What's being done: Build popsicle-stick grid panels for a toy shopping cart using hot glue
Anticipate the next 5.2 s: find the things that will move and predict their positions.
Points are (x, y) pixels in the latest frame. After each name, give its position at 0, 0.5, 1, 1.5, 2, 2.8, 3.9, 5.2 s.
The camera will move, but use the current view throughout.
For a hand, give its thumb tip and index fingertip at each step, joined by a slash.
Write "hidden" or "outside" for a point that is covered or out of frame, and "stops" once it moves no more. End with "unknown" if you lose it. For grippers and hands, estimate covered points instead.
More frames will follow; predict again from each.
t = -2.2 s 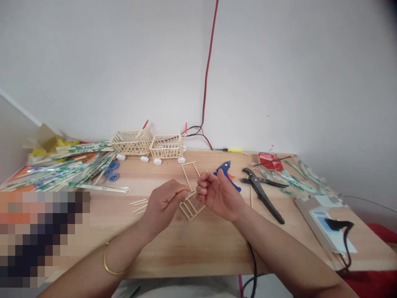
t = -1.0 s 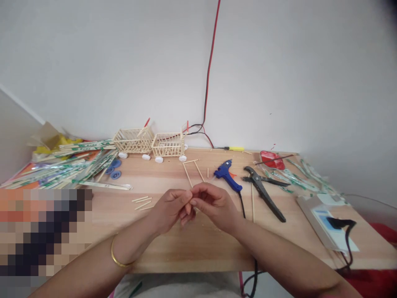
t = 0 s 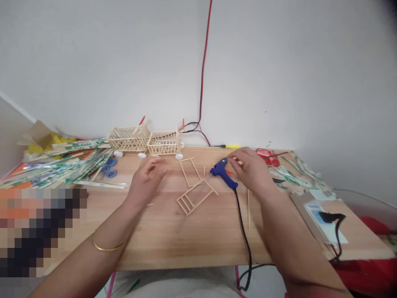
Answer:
wooden stick grid panel with rungs: (195, 197) (200, 196) (192, 196) (179, 192) (179, 192) (179, 192) (179, 192) (183, 192)
rectangular wooden stick frame: (190, 171) (190, 171) (190, 171) (189, 172) (204, 167) stops
blue hot glue gun: (223, 171) (225, 163) (228, 164) (231, 175) stops
left hand: (168, 171)/(167, 164) (197, 220)/(197, 184) (184, 209)/(189, 180) (159, 166)/(159, 169) (134, 156)/(136, 161) (184, 191)/(182, 197) (190, 200)/(184, 215) (155, 163)/(150, 176)
right hand: (231, 160)/(227, 158) (212, 178)/(206, 178) (224, 180)/(218, 183) (205, 186)/(199, 185) (209, 176)/(204, 177) (192, 204)/(198, 202) (211, 185)/(207, 189) (198, 196)/(198, 196)

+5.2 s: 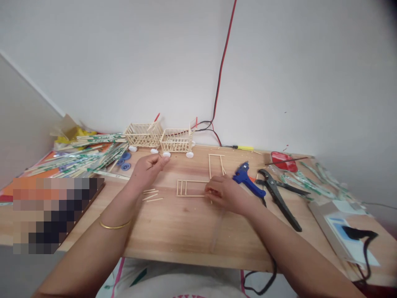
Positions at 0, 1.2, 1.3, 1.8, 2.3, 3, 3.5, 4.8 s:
left hand: (168, 158)/(162, 170) (175, 190)/(174, 192) (174, 185)/(173, 188) (170, 175)/(168, 180) (170, 174)/(168, 178) (173, 179)/(172, 181) (151, 183)/(149, 186) (180, 171)/(179, 170)
right hand: (207, 194)/(208, 194) (211, 197)/(207, 198) (208, 198)/(206, 200) (212, 179)/(209, 175) (230, 170)/(229, 172) (191, 178)/(187, 179) (192, 172)/(192, 175) (188, 177)/(186, 174)

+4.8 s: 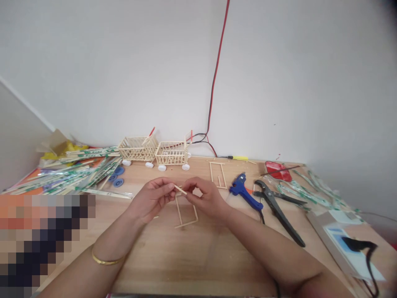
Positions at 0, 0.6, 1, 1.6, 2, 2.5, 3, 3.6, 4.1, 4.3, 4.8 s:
blue hot glue gun: (244, 190) (244, 190) (244, 190) (244, 190) (244, 190) (244, 190) (244, 190) (247, 172) (211, 198) stops
short wooden stick: (181, 190) (187, 185) (183, 188) (180, 190) (179, 187) (174, 189) (169, 185) (177, 188) stops
left hand: (176, 187)/(175, 186) (183, 195)/(183, 202) (185, 196)/(182, 190) (182, 192)/(181, 192) (180, 188)/(177, 188) (177, 189)/(172, 190) (171, 180)/(168, 179) (180, 191)/(180, 182) (178, 188)/(176, 186) stops
right hand: (185, 194)/(183, 191) (186, 189)/(184, 188) (183, 193)/(182, 195) (182, 194)/(181, 194) (186, 192)/(184, 191) (203, 175)/(199, 174) (254, 179)/(253, 178) (246, 186)/(241, 178) (204, 207)/(207, 211) stops

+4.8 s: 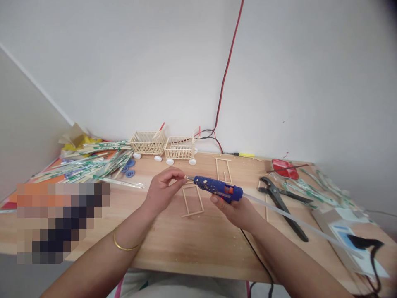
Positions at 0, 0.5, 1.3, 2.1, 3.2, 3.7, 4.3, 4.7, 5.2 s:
blue hot glue gun: (218, 189) (218, 189) (218, 194) (216, 194) (243, 178) (249, 191) stops
short wooden stick: (187, 178) (187, 179) (180, 174) (179, 175) (181, 177) (192, 196) (195, 202) (190, 190) (190, 189)
left hand: (186, 179)/(185, 178) (186, 179)/(186, 178) (181, 172)/(180, 175) (180, 172)/(178, 176) (184, 177)/(182, 167) (197, 195)/(194, 178) (189, 189)/(188, 178) (179, 202)/(180, 206) (182, 213)/(183, 216)
right hand: (211, 197)/(211, 199) (211, 197)/(212, 201) (210, 203)/(216, 205) (208, 202)/(217, 204) (242, 186)/(247, 181) (216, 198)/(209, 195) (199, 198)/(199, 201) (196, 190)/(195, 192) (195, 189)/(195, 191)

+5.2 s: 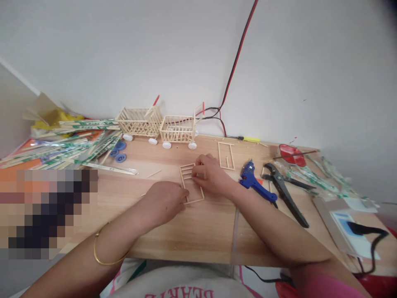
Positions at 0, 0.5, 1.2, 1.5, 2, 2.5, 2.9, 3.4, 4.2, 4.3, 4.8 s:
wooden stick grid panel with rungs: (192, 183) (192, 183) (191, 183) (192, 182) (193, 183) (193, 183) (193, 183) (192, 181) (194, 176) (197, 172) (198, 165)
short wooden stick: (189, 176) (189, 177) (192, 178) hidden hidden hidden hidden (190, 176) (191, 171) (193, 168) (194, 161)
left hand: (181, 202)/(182, 206) (180, 204)/(180, 207) (186, 186)/(187, 189) (193, 178)/(192, 181) (192, 175)/(190, 180) (191, 175)/(190, 181) (193, 172)/(193, 172) (177, 158)/(177, 158) (181, 162)/(183, 162) (183, 160)/(184, 159) (188, 164)/(186, 166)
right hand: (194, 177)/(195, 178) (194, 177)/(194, 179) (206, 177)/(206, 178) (200, 183)/(202, 185) (201, 182)/(202, 184) (201, 182)/(202, 185) (201, 182)/(202, 184) (203, 177)/(204, 180) (206, 171)/(207, 174) (209, 168)/(210, 171) (214, 165)/(214, 168)

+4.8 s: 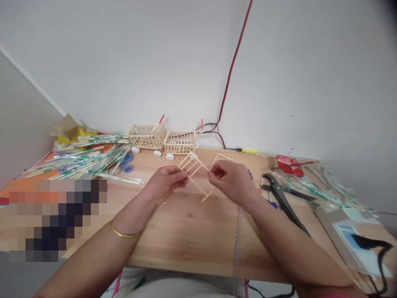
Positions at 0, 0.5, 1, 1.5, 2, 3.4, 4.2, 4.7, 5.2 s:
wooden stick grid panel with rungs: (198, 175) (196, 175) (198, 172) (197, 172) (203, 182) (194, 168) (195, 168) (194, 169) (199, 166)
short wooden stick: (195, 171) (194, 171) (195, 169) (195, 169) (203, 186) (197, 171) (199, 171) (199, 172) (202, 169)
left hand: (189, 174)/(187, 175) (189, 175)/(185, 176) (192, 182)/(196, 178) (193, 178)/(193, 181) (189, 183)/(198, 180) (190, 177)/(188, 173) (195, 180)/(194, 182) (195, 180)/(193, 183) (197, 181)/(195, 170)
right hand: (213, 174)/(213, 177) (211, 175)/(211, 178) (213, 172)/(213, 175) (210, 175)/(211, 177) (215, 170)/(211, 171) (203, 181)/(198, 177) (200, 177)/(200, 176) (199, 175)/(202, 179) (203, 169)/(204, 173)

